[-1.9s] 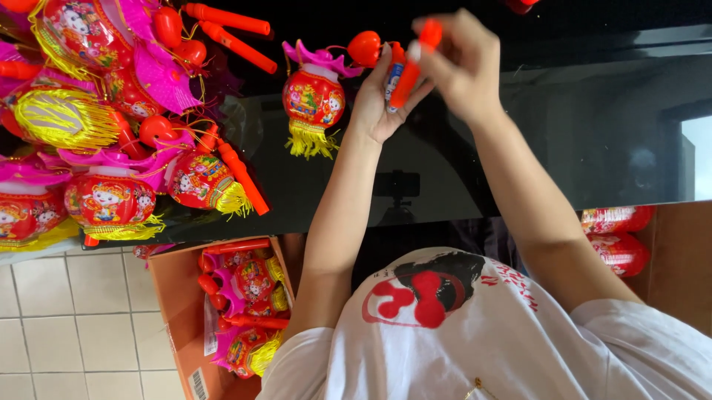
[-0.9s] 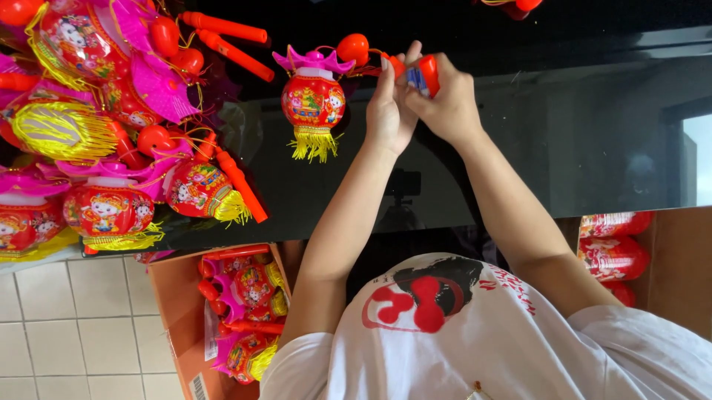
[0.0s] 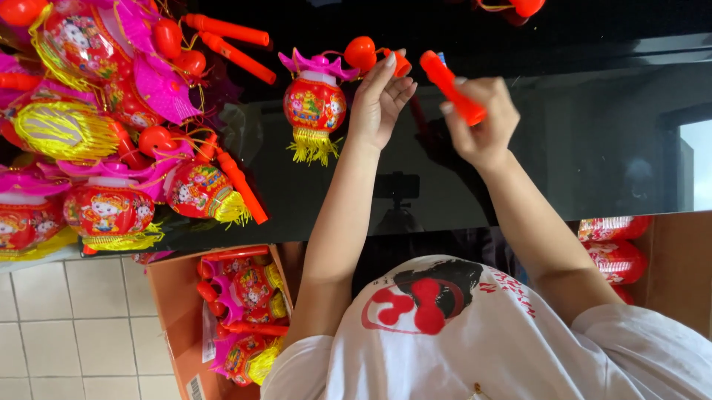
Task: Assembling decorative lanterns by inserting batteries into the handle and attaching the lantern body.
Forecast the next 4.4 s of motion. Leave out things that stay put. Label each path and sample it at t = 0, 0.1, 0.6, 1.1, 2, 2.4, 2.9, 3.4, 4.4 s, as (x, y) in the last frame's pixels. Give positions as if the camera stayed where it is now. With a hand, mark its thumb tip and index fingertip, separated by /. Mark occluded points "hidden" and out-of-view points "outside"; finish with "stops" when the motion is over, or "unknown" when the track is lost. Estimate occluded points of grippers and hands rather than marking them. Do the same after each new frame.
red tube handle: (452, 87) (435, 93) (418, 97) (424, 101) (424, 94) (425, 101) (429, 100) (431, 104) (428, 96)
right hand: (450, 101)/(458, 87) (436, 106)/(444, 96) (424, 109)/(424, 111) (423, 111)/(445, 96) (427, 108)/(436, 93) (431, 112)/(437, 95) (437, 105)/(435, 102) (419, 113)/(439, 102) (433, 104)/(428, 93)

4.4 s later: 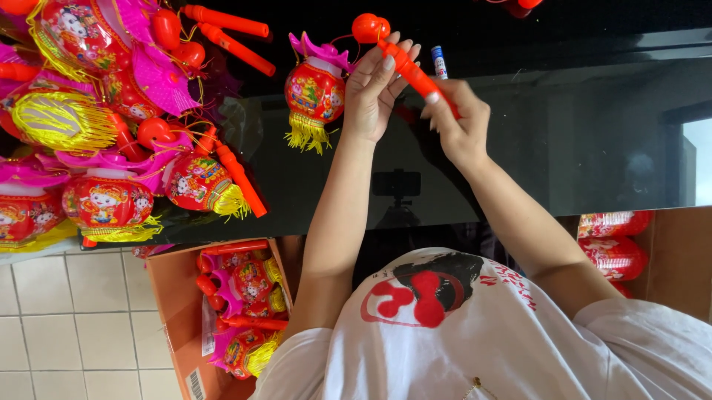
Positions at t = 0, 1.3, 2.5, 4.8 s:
red lantern with pink top and yellow fringe: (314, 91) (391, 110) (229, 317) (262, 333)
red tube handle: (427, 87) (465, 63) (207, 296) hidden
left hand: (391, 62)/(397, 37) (281, 223)/(245, 140) (235, 321)/(227, 328) (307, 134)/(261, 124)
right hand: (432, 94)/(427, 83) (504, 86)/(476, 64) (229, 296)/(221, 289) unknown

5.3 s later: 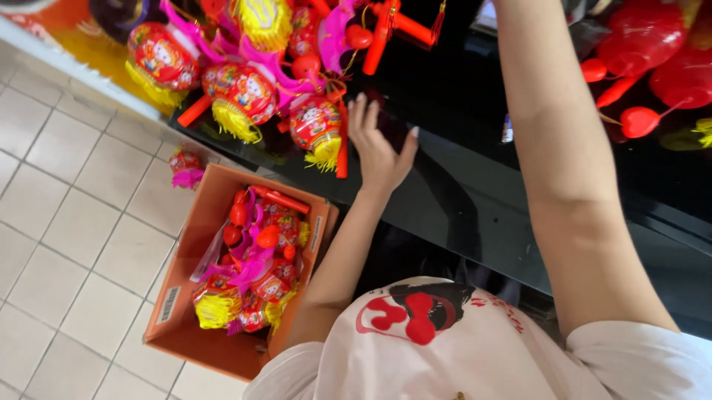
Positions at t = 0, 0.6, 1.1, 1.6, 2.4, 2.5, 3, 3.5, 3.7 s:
pink-topped lantern with heart and handle: hidden (511, 78) (482, 150) (485, 120) (490, 135) (491, 131) (494, 141) (482, 140) (486, 144)
left hand: (416, 130)/(375, 102) (415, 113)/(428, 99) (472, 67)/(486, 73) (472, 58)/(486, 70) (489, 71)/(494, 93) (481, 66)/(492, 81) (493, 57)/(506, 74) (480, 49)/(489, 65) (485, 56)/(500, 72)

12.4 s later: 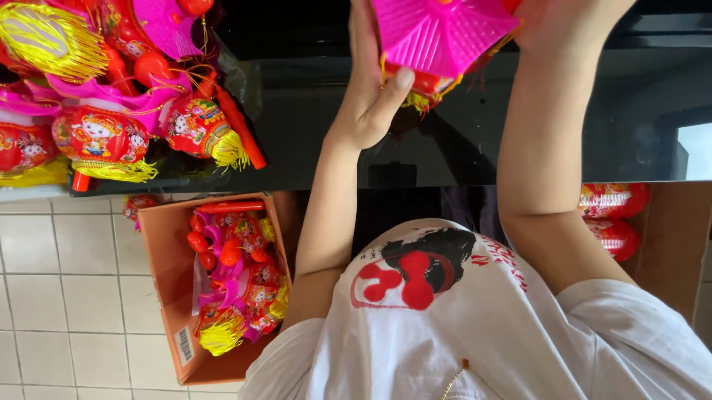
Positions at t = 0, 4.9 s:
pink-topped lantern with heart and handle: (439, 39) (461, 28)
left hand: (406, 73)/outside (402, 81)/(404, 79)

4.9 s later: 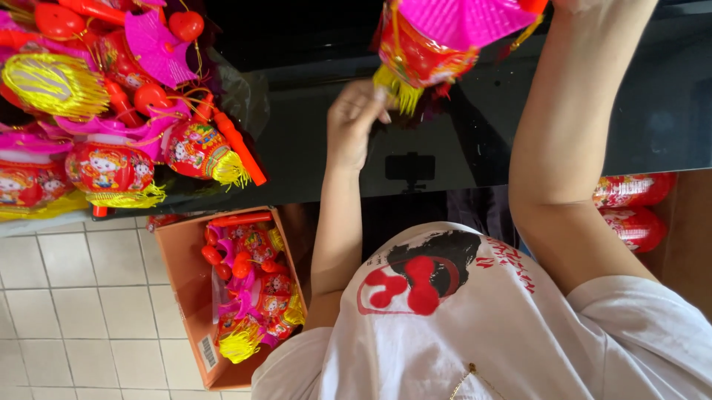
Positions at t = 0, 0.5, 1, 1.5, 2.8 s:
pink-topped lantern with heart and handle: (436, 36) (381, 44) (353, 44) (362, 54) (360, 44)
left hand: (382, 94)/(384, 92) (421, 85)/(318, 21) (319, 53)/(336, 26) (324, 60)/(345, 36) (322, 34)/(365, 18)

